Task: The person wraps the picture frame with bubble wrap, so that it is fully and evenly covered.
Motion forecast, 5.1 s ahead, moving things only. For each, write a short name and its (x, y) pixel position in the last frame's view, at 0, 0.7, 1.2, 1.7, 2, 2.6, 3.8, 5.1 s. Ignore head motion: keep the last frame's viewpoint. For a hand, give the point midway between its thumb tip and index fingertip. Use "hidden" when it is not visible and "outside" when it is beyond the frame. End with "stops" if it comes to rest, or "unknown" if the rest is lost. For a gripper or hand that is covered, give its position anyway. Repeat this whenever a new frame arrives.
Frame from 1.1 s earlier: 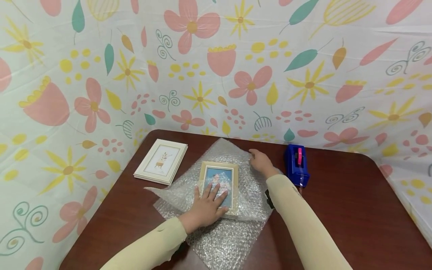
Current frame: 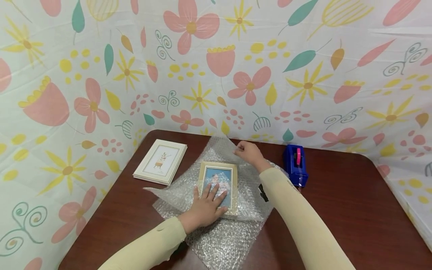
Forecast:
right hand: (242, 152) (227, 157) (227, 163) (224, 173) (223, 179) (223, 183) (233, 176) (272, 172)

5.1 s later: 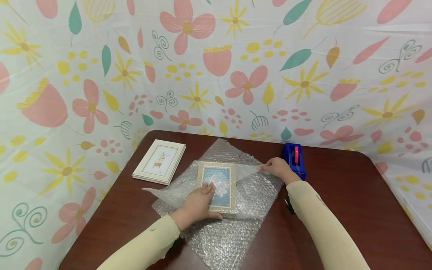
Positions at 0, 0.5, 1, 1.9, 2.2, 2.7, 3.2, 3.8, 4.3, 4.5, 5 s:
right hand: (270, 171) (272, 165) (278, 161) (273, 175) (271, 177) (269, 174) (259, 175) (231, 170) (222, 171) (219, 172) (217, 174)

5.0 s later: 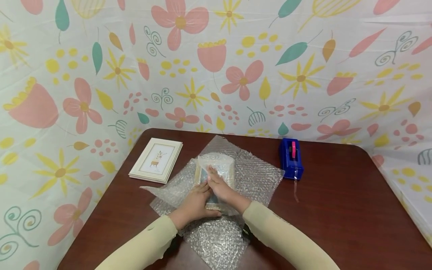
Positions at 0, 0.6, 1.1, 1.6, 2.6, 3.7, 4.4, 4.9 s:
left hand: (226, 199) (224, 198) (223, 203) (200, 209) (175, 197) (188, 184) (196, 186) (211, 190)
right hand: (215, 172) (215, 178) (216, 180) (215, 181) stops

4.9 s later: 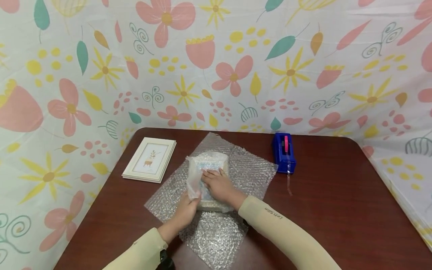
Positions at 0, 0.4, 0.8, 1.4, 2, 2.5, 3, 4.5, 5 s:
left hand: (205, 188) (212, 192) (220, 194) (222, 198) (233, 196) (236, 200) (235, 201) stops
right hand: (209, 181) (212, 175) (211, 174) (213, 175) (212, 175) (211, 170) (200, 166) (202, 166) (204, 167)

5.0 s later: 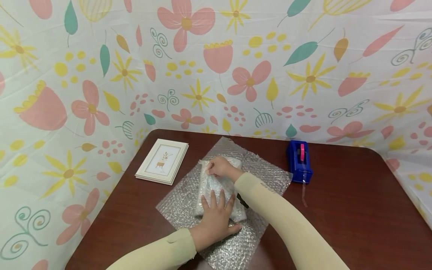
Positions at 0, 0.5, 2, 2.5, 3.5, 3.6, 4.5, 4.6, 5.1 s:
left hand: (245, 211) (244, 212) (244, 211) (243, 210) (233, 203) (233, 204) unknown
right hand: (215, 172) (209, 163) (212, 159) (227, 178) (244, 206) (243, 206) (244, 205) (247, 203) (295, 181)

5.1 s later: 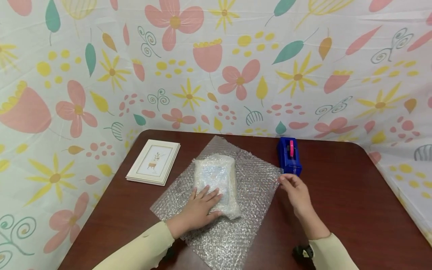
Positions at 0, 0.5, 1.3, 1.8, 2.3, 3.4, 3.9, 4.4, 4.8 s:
strip of clear tape: (295, 186) (295, 183) (292, 183) (293, 180) (267, 174) (223, 179) (214, 179) (209, 180) (207, 180)
right hand: (287, 177) (300, 172) (296, 176) (298, 173) (271, 168) (228, 173) (220, 173) (213, 177) (212, 179)

